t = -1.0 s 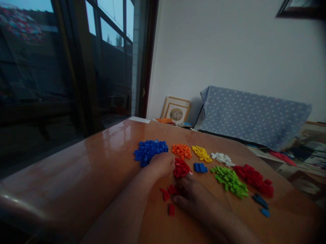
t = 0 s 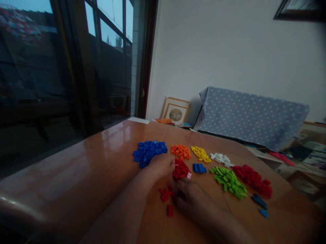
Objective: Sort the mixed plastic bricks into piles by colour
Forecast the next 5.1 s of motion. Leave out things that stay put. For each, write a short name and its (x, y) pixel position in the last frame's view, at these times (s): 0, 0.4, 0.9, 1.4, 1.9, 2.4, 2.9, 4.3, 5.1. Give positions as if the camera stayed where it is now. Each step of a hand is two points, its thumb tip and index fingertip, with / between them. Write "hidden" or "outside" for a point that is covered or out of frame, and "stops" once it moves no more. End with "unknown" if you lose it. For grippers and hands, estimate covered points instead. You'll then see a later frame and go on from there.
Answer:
handful of small red bricks: (166, 194) (166, 194) (166, 194) (166, 194) (166, 194) (166, 194) (166, 194) hidden (185, 182)
left hand: (172, 167)/(172, 170) (172, 166)/(172, 169) (172, 166)/(172, 168) (172, 166)/(171, 169) (172, 167)/(171, 170) (172, 167)/(171, 170) (171, 166)/(171, 169) (173, 167)/(173, 169) (180, 186)/(183, 184)
right hand: (181, 198)/(178, 200) (187, 184)/(183, 184) (184, 169)/(182, 169) (185, 163)/(184, 164) (199, 177)/(195, 176) (196, 179)/(195, 179) (188, 194)/(184, 195) (179, 196)/(174, 193) (189, 189)/(187, 189)

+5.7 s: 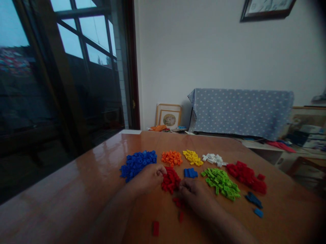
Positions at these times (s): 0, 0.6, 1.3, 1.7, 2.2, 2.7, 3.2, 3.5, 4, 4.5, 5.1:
left hand: (161, 179)/(166, 177) (163, 168)/(168, 168) (159, 171)/(161, 169) (163, 169)/(163, 169) (164, 167)/(165, 169) (166, 176)/(169, 178) (155, 230)/(161, 222) (162, 179)/(166, 177) (169, 166)/(174, 165) (172, 187)/(176, 188) (173, 205)/(176, 204)
right hand: (183, 188)/(182, 195) (185, 185)/(184, 191) (185, 216)/(181, 204) (185, 214)/(181, 204) (185, 213)/(182, 203) (187, 213)/(183, 205) (187, 211)/(184, 205) (187, 211)/(185, 206) (186, 210)/(183, 205) (187, 209)/(185, 205) (191, 208)/(187, 202)

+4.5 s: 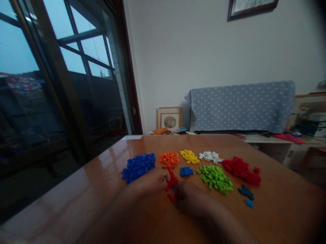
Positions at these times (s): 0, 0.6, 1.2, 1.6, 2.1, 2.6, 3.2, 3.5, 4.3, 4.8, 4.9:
left hand: (165, 185)/(170, 186) (166, 200)/(169, 200) (161, 181)/(161, 180) (160, 181)/(163, 177) (158, 175)/(161, 174) (155, 174)/(158, 175) (155, 175)/(157, 177) (156, 175)/(157, 177) (155, 174)/(156, 177) (156, 171)/(158, 172) (157, 169)/(161, 167)
right hand: (179, 204)/(179, 201) (183, 202)/(180, 197) (184, 203)/(182, 198) (185, 203)/(182, 198) (177, 191)/(175, 187) (182, 192)/(182, 194) (181, 190)/(180, 192) (183, 187)/(182, 189) (179, 170)/(176, 169) (174, 170)/(173, 169) (175, 167)/(175, 167)

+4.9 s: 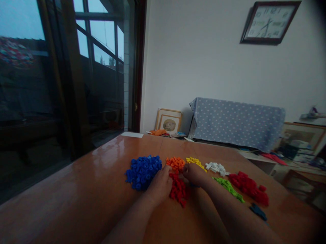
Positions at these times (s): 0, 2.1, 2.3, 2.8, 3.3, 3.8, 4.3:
pile of small red bricks: (178, 188) (182, 191) (183, 193) (181, 192) stops
right hand: (185, 175)/(184, 174) (183, 206)/(184, 193) (185, 209)/(183, 193) (185, 208)/(184, 195) (192, 190)/(187, 190) (189, 189)/(184, 190) (190, 188)/(185, 185)

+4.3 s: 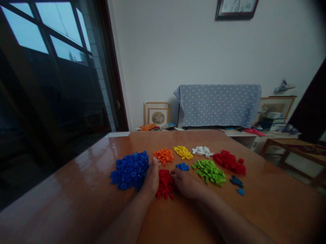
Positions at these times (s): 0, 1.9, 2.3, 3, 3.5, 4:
pile of small red bricks: (165, 184) hidden (196, 201) stops
left hand: (153, 159)/(159, 160) (174, 175)/(178, 165) (190, 186)/(187, 180) (203, 195)/(196, 200) (182, 162)/(181, 162) (190, 173)/(188, 161)
right hand: (174, 177)/(170, 175) (180, 162)/(174, 171) (194, 185)/(184, 193) (197, 185)/(191, 209) (223, 159)/(214, 156) (230, 163)/(223, 162)

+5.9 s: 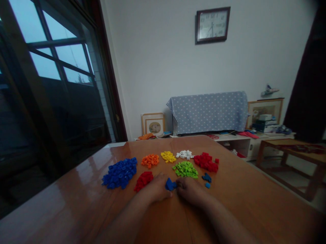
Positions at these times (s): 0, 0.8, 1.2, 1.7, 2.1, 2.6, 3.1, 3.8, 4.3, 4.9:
left hand: (171, 195)/(170, 182) (167, 199)/(168, 182) (169, 194)/(171, 189) (170, 193)/(171, 181) (170, 192)/(171, 180) (166, 190)/(168, 184) (166, 189)/(168, 183) (165, 191)/(169, 184) (169, 191)/(171, 180) (169, 190)/(171, 180)
right hand: (182, 190)/(178, 191) (178, 192)/(173, 188) (177, 192)/(174, 190) (181, 192)/(177, 190) (181, 190)/(175, 188) (178, 191)/(173, 186) (177, 191)/(174, 186) (181, 189)/(177, 188) (177, 189)/(174, 187) (176, 190)/(172, 182)

